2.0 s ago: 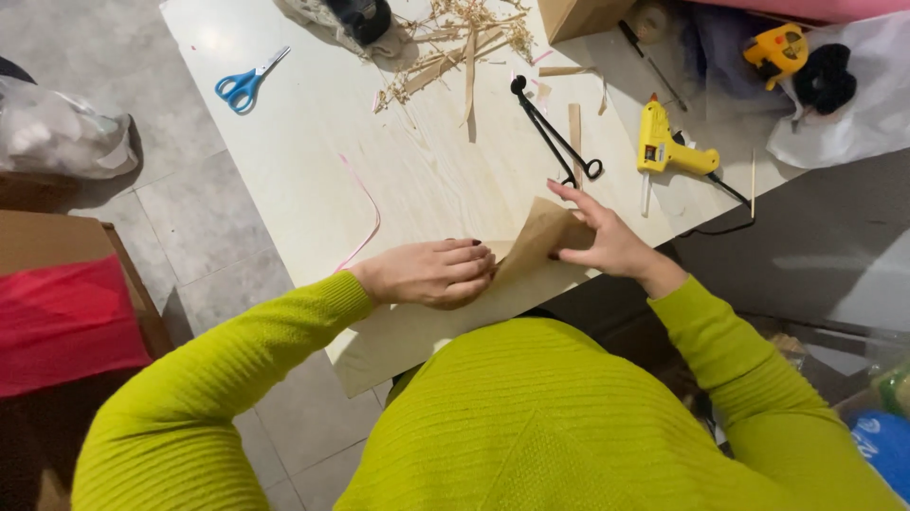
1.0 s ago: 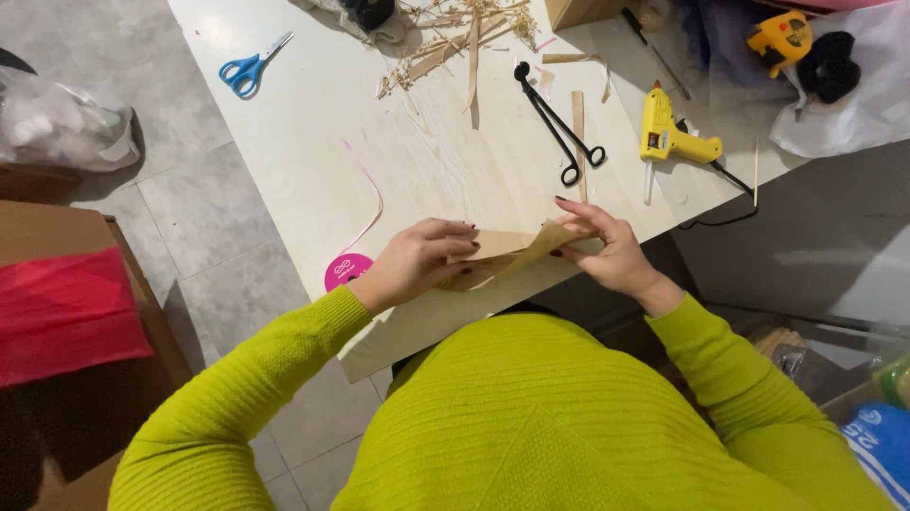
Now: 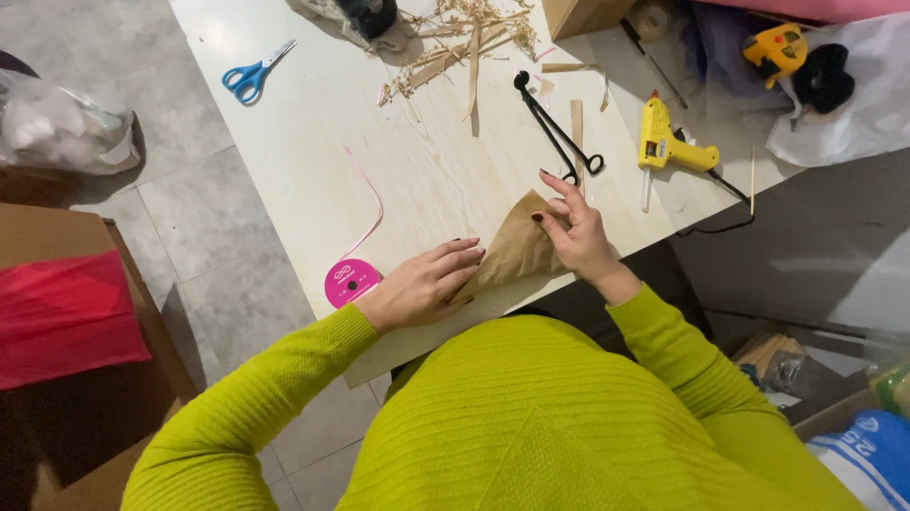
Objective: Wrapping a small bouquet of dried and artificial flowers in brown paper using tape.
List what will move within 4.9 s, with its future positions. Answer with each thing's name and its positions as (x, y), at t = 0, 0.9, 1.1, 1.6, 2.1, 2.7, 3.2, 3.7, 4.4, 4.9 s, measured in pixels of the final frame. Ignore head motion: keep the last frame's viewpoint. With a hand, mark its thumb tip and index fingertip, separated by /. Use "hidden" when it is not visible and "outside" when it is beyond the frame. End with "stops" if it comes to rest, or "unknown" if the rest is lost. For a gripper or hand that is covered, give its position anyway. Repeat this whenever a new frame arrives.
flower bouquet in brown paper: (512, 251) (539, 319) (544, 363) (518, 384) (519, 234) (453, 238) (447, 230) (435, 215) (406, 188) (412, 223)
left hand: (469, 295)/(480, 262) (472, 380)/(492, 361) (477, 449)/(502, 427) outside/(505, 482) (484, 367)/(395, 241) (492, 273)/(441, 154) (468, 240)/(432, 160) (422, 181)/(407, 153) (350, 140)/(347, 128) (383, 187)/(359, 142)
right hand: (538, 217)/(543, 175) (528, 271)/(507, 214) (523, 323)/(485, 273) (517, 389)/(458, 329) (542, 251)/(514, 285) (509, 224)/(534, 169) (518, 206)/(559, 159) (486, 203)/(503, 160) (501, 269)/(537, 196) (509, 265)/(530, 188)

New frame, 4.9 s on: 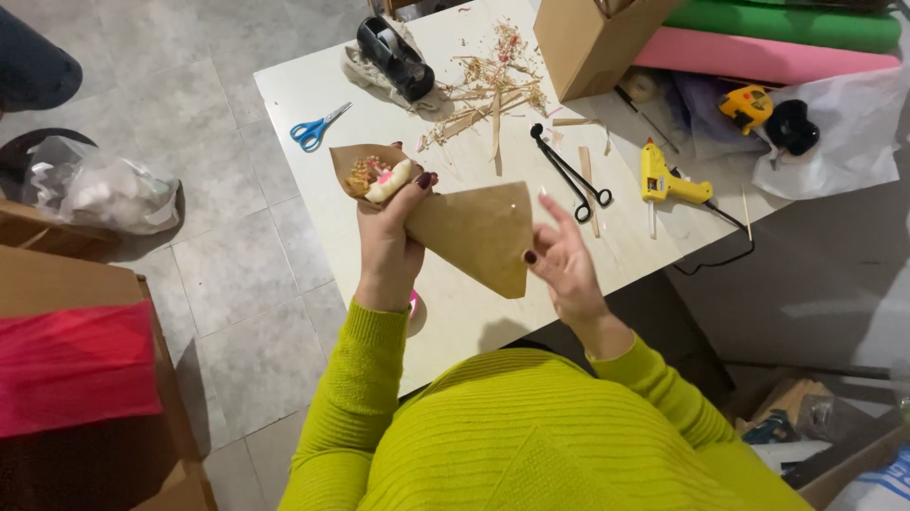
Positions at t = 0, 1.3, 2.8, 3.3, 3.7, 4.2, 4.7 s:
flower bouquet in brown paper: (441, 216) (465, 228) (456, 188) (456, 194) (460, 190) (458, 177) (463, 195)
left hand: (420, 182)/(402, 151) (493, 251)/(489, 144) (495, 207)/(435, 156) (491, 208)/(435, 158) (486, 212)/(437, 155) (486, 194)/(436, 149) (477, 196)/(450, 151)
right hand: (521, 257)/(537, 198) (477, 241)/(456, 240) (469, 201)/(516, 111) (460, 200)/(471, 124) (467, 204)/(468, 117) (444, 195)/(450, 126) (434, 189)/(409, 85)

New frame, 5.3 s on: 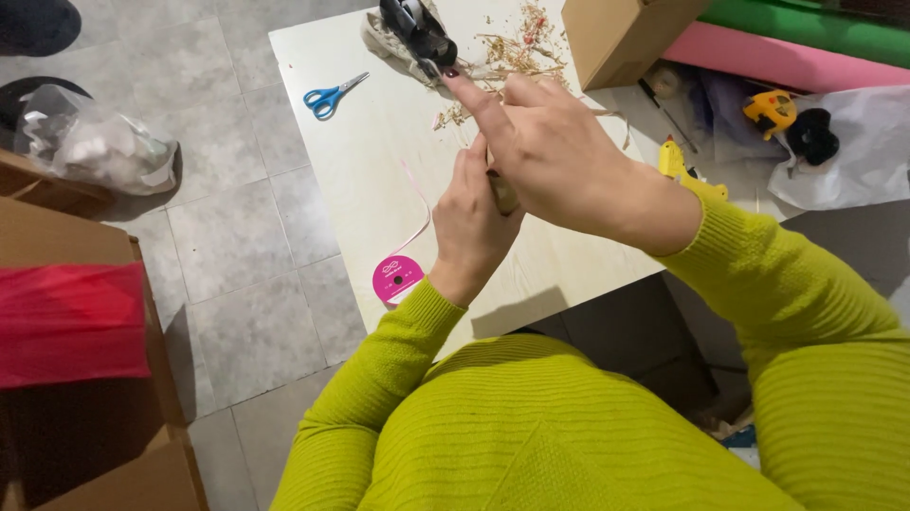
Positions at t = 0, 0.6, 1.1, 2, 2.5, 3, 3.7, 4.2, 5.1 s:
flower bouquet in brown paper: (503, 187) (498, 165) (522, 198) (524, 181) (551, 168) (582, 160) (559, 168) (570, 154) (555, 171)
small piece of clear tape: hidden hidden hidden hidden hidden hidden (764, 56) (717, 43) (656, 67)
left hand: (513, 183)/(488, 129) (530, 184)/(498, 145) (544, 207)/(539, 162) (545, 187)/(538, 145) (558, 182)/(557, 141) (577, 177)/(565, 140) (576, 176)/(559, 135) (588, 181)/(582, 142) (567, 173)/(546, 141)
right hand: (492, 160)/(453, 72) (603, 123)/(692, 21) (570, 208)/(620, 140) (591, 235)/(602, 188) (616, 223)/(672, 158) (631, 175)/(707, 123) (661, 161)/(784, 65) (629, 159)/(736, 51) (634, 180)/(666, 72)

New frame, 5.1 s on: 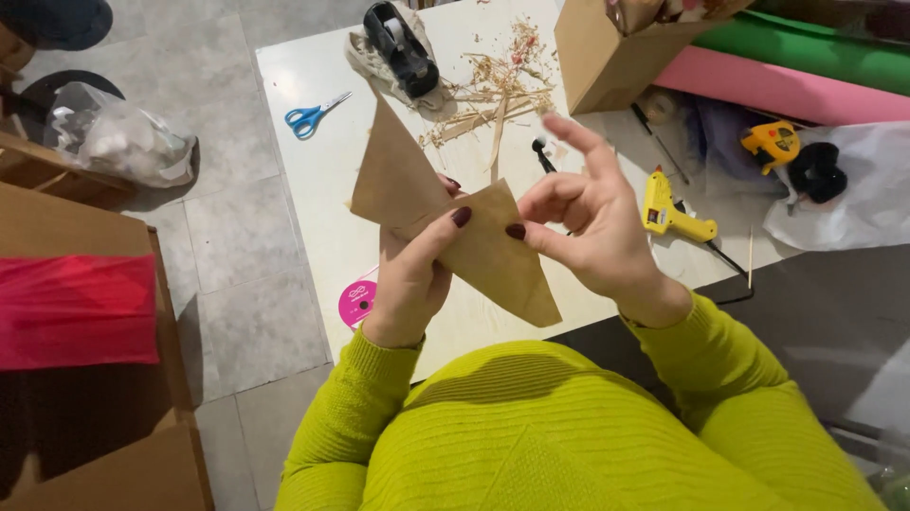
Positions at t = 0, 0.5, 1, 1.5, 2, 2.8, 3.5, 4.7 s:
flower bouquet in brown paper: (444, 216) (435, 206) (439, 206) (435, 202) (436, 202) (440, 212) (434, 214) (421, 207)
small piece of clear tape: (545, 112) (541, 180) (525, 156) (492, 163) (495, 164) (527, 121) (586, 51) hidden
left hand: (455, 219)/(442, 182) (467, 228)/(444, 180) (473, 232)/(449, 176) (483, 247)/(460, 187) (482, 243)/(457, 184) (479, 249)/(457, 188) (467, 251)/(445, 189) (452, 233)/(426, 176)
right hand: (525, 229)/(558, 117) (514, 213)/(537, 175) (497, 225)/(531, 163) (501, 233)/(501, 167) (499, 228)/(506, 167) (522, 217)/(530, 125) (564, 153)/(595, 65) (486, 238)/(496, 167)

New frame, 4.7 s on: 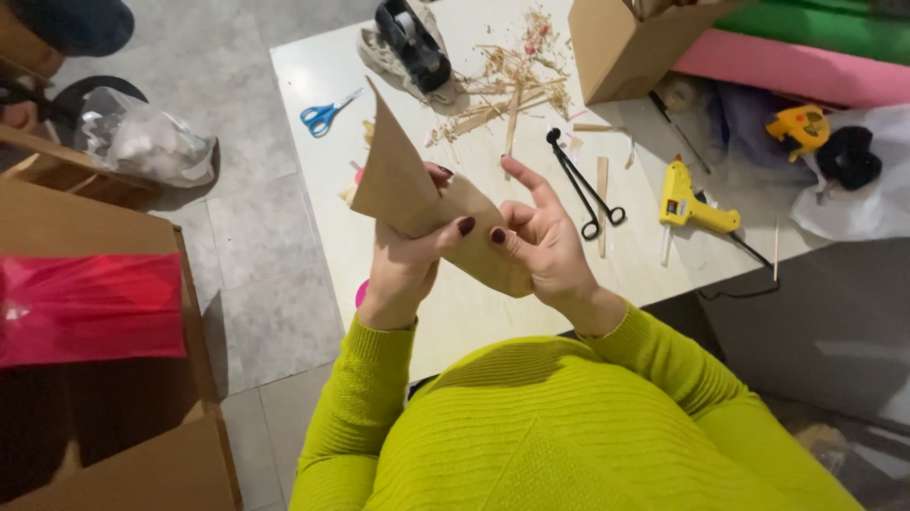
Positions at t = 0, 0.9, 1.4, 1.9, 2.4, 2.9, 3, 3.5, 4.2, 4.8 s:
flower bouquet in brown paper: (431, 204) (422, 202) (413, 192) (396, 190) (403, 192) (392, 184) (384, 186) (380, 198) (376, 193) (394, 187)
small piece of clear tape: hidden hidden hidden hidden hidden (540, 223) (536, 217) (542, 209) (491, 222) (548, 144)
left hand: (462, 230)/(436, 174) (464, 240)/(444, 186) (469, 204)/(429, 159) (446, 210)/(426, 167) (461, 217)/(441, 171) (469, 204)/(446, 183) (454, 203)/(441, 190) (432, 203)/(413, 173) (429, 177)/(418, 168) (446, 191)/(431, 168)
right hand: (496, 235)/(506, 163) (490, 226)/(467, 199) (497, 236)/(531, 194) (510, 241)/(542, 197) (508, 252)/(519, 191) (491, 274)/(547, 237) (492, 282)/(545, 236) (511, 272)/(548, 217) (510, 243)/(499, 235) (497, 251)/(558, 161)

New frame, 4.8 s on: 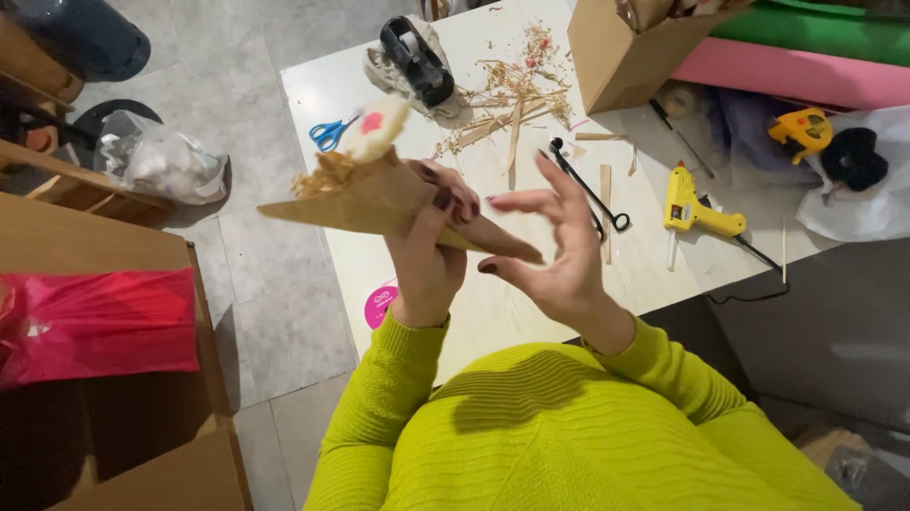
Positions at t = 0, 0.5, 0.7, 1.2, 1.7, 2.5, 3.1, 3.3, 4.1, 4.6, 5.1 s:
flower bouquet in brown paper: (391, 196) (418, 186) (398, 187) (404, 197) (411, 180) (453, 241) (449, 284) (439, 279) (448, 249) (434, 231) (397, 211)
small piece of clear tape: (539, 149) (526, 174) (548, 164) (545, 175) (542, 185) (570, 64) (630, 285) (572, 275) (502, 103) (549, 83) (535, 255)
left hand: (441, 198)/(427, 176) (441, 209)/(458, 159) (458, 197)/(440, 162) (454, 233)/(446, 203) (469, 189)/(416, 157) (496, 283)/(460, 197) (499, 294)/(468, 217) (498, 303)/(480, 214) (494, 298)/(495, 250) (477, 264)/(477, 212) (431, 192)/(392, 172)
right hand: (493, 255)/(549, 165) (494, 250)/(527, 181) (512, 234)/(551, 169) (493, 302)/(534, 176) (495, 251)/(546, 197) (531, 213)/(584, 62) (492, 297)/(469, 230) (476, 293)/(439, 213) (494, 252)/(496, 125) (501, 257)/(545, 99) (484, 283)/(502, 252)

